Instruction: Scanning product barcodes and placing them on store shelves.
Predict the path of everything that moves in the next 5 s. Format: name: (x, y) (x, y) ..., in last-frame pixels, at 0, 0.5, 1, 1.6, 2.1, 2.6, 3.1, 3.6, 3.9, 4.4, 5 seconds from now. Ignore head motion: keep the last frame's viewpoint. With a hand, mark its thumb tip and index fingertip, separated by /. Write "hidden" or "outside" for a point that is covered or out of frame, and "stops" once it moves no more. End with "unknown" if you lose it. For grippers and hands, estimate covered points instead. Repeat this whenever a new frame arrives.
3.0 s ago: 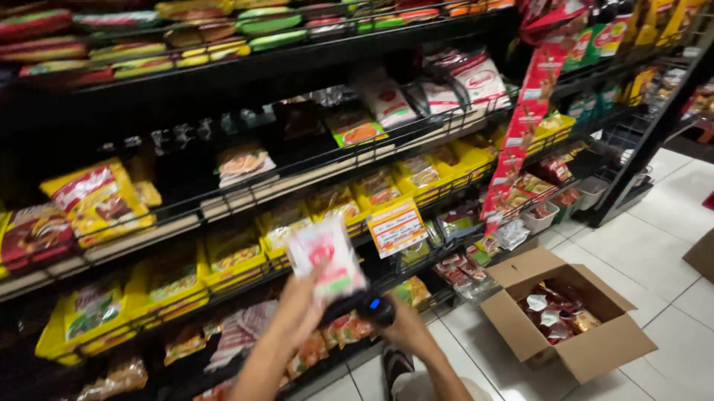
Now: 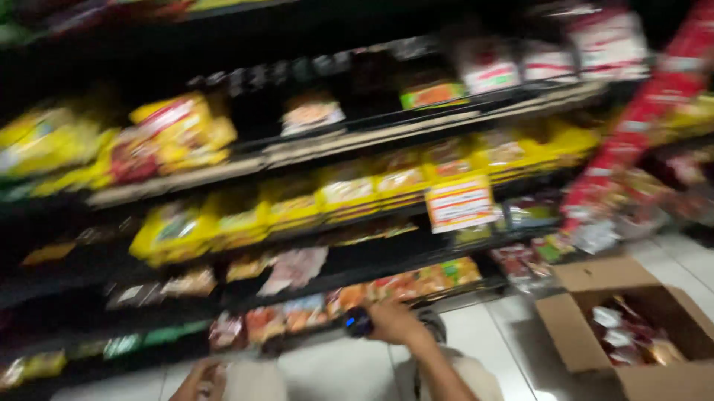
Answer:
black handheld barcode scanner: (357, 323) (315, 367) (309, 370) (313, 373) (304, 376) (296, 327) (339, 302) (313, 327) (287, 373) (309, 348) (306, 348)
white and red Ajinomoto packet: hidden outside outside outside outside (142, 377) (257, 341) (289, 356) (294, 328) (180, 354) (181, 360)
left hand: (225, 370)/(222, 361) outside outside outside outside (176, 367)/(184, 345) (252, 337)/(279, 325) (316, 371)/(295, 333) (321, 365)/(321, 352) (184, 356)/(219, 330) (177, 359)/(217, 332)
right hand: (370, 337)/(364, 310) (326, 381)/(316, 360) (320, 383)/(311, 363) (323, 387)/(315, 366) (314, 391)/(304, 366) (286, 351)/(285, 332) (320, 320)/(324, 299) (308, 343)/(312, 317) (303, 377)/(292, 353) (308, 367)/(307, 340) (301, 369)/(301, 345)

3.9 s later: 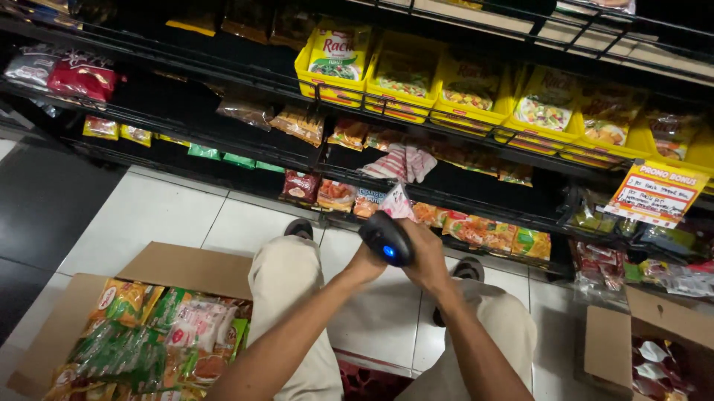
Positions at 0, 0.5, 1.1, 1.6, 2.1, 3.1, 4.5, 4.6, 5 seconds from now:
black handheld barcode scanner: (386, 239) (415, 229) stops
white and red Ajinomoto packet: (397, 204) (331, 177) (336, 183) stops
left hand: (395, 247)/(398, 236) (308, 181)/(335, 174) stops
right hand: (397, 250)/(399, 226) (407, 244)/(415, 221) (404, 243)/(410, 222) (404, 244)/(411, 223) (403, 245)/(409, 224) (402, 245)/(407, 231) (402, 246)/(407, 221) stops

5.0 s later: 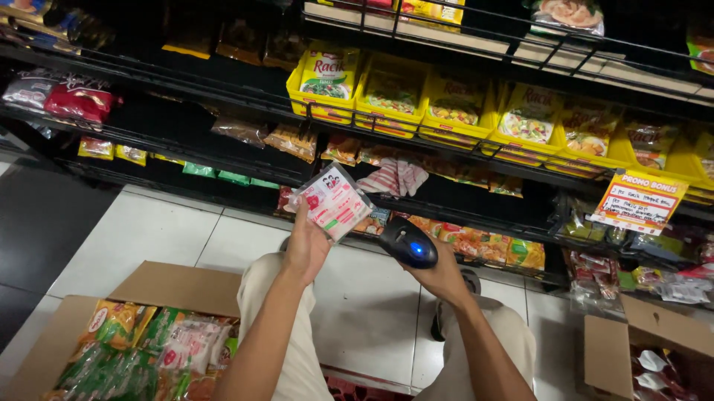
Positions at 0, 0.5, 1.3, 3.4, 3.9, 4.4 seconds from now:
black handheld barcode scanner: (408, 244) (420, 231) (480, 226) hidden hidden hidden
white and red Ajinomoto packet: (332, 202) (362, 231) (422, 250) outside outside outside
left hand: (302, 198)/(331, 188) (336, 219)/(359, 218) (420, 262)/(411, 243) outside outside outside
right hand: (400, 261)/(405, 236) (400, 248)/(405, 236) (457, 237)/(469, 224) unknown

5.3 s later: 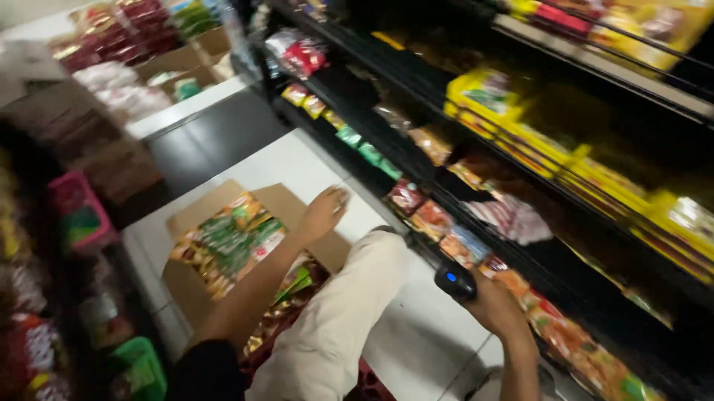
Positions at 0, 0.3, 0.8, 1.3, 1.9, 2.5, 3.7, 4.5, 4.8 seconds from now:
black handheld barcode scanner: (455, 281) (460, 290) (475, 321) (460, 318) (463, 298) (526, 272) (522, 273) (488, 271) (486, 271)
white and red Ajinomoto packet: (268, 243) (268, 243) (268, 243) (273, 249) (278, 213) (458, 227) (461, 213) (443, 189) (445, 189)
left hand: (344, 206)/(347, 194) (262, 282)/(253, 266) (268, 288)/(257, 278) (295, 268)/(261, 257) (286, 229)/(287, 223) (463, 222)/(474, 221) (460, 240)/(465, 230) (441, 209)/(447, 198) (441, 210)/(448, 198)
right hand: (458, 298)/(466, 269) (460, 307)/(469, 293) (471, 338)/(480, 317) (455, 332)/(467, 316) (458, 314)/(469, 297) (515, 272)/(524, 261) (492, 268)/(508, 260) (465, 275)/(473, 275) (462, 273)/(469, 272)

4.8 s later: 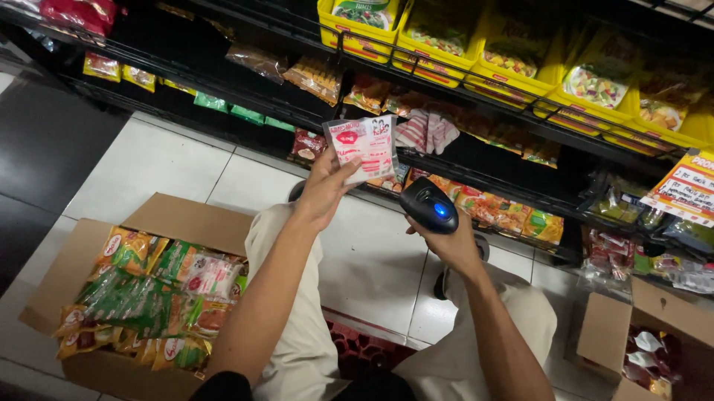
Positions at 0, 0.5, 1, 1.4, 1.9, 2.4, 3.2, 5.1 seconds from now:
black handheld barcode scanner: (430, 206) (427, 207) (424, 206) (431, 200) (484, 184) (497, 164) (503, 169) (503, 169)
white and red Ajinomoto packet: (363, 148) (362, 150) (361, 150) (367, 153) (396, 167) (420, 185) (469, 203) outside
left hand: (359, 161)/(359, 143) (359, 162)/(359, 143) (358, 164)/(358, 146) (364, 166)/(366, 150) (389, 181)/(391, 164) (406, 179)/(417, 177) (429, 194)/(442, 197) outside
right hand: (408, 220)/(413, 214) (409, 221)/(413, 216) (408, 223)/(413, 218) (424, 221)/(436, 205) (480, 202)/(503, 184) (500, 179)/(518, 169) (505, 207)/(509, 208) unknown

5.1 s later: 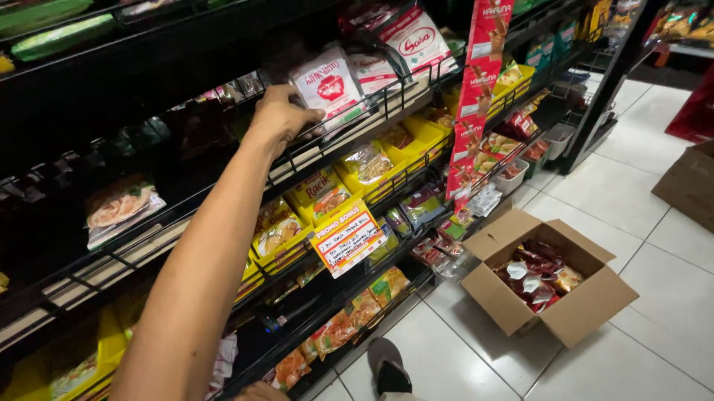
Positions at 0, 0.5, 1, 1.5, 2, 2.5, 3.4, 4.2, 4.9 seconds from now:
left hand: (325, 113)/(315, 98) (321, 112)/(311, 111) (286, 76)/(271, 79) (291, 360)/(283, 324) outside outside outside outside outside

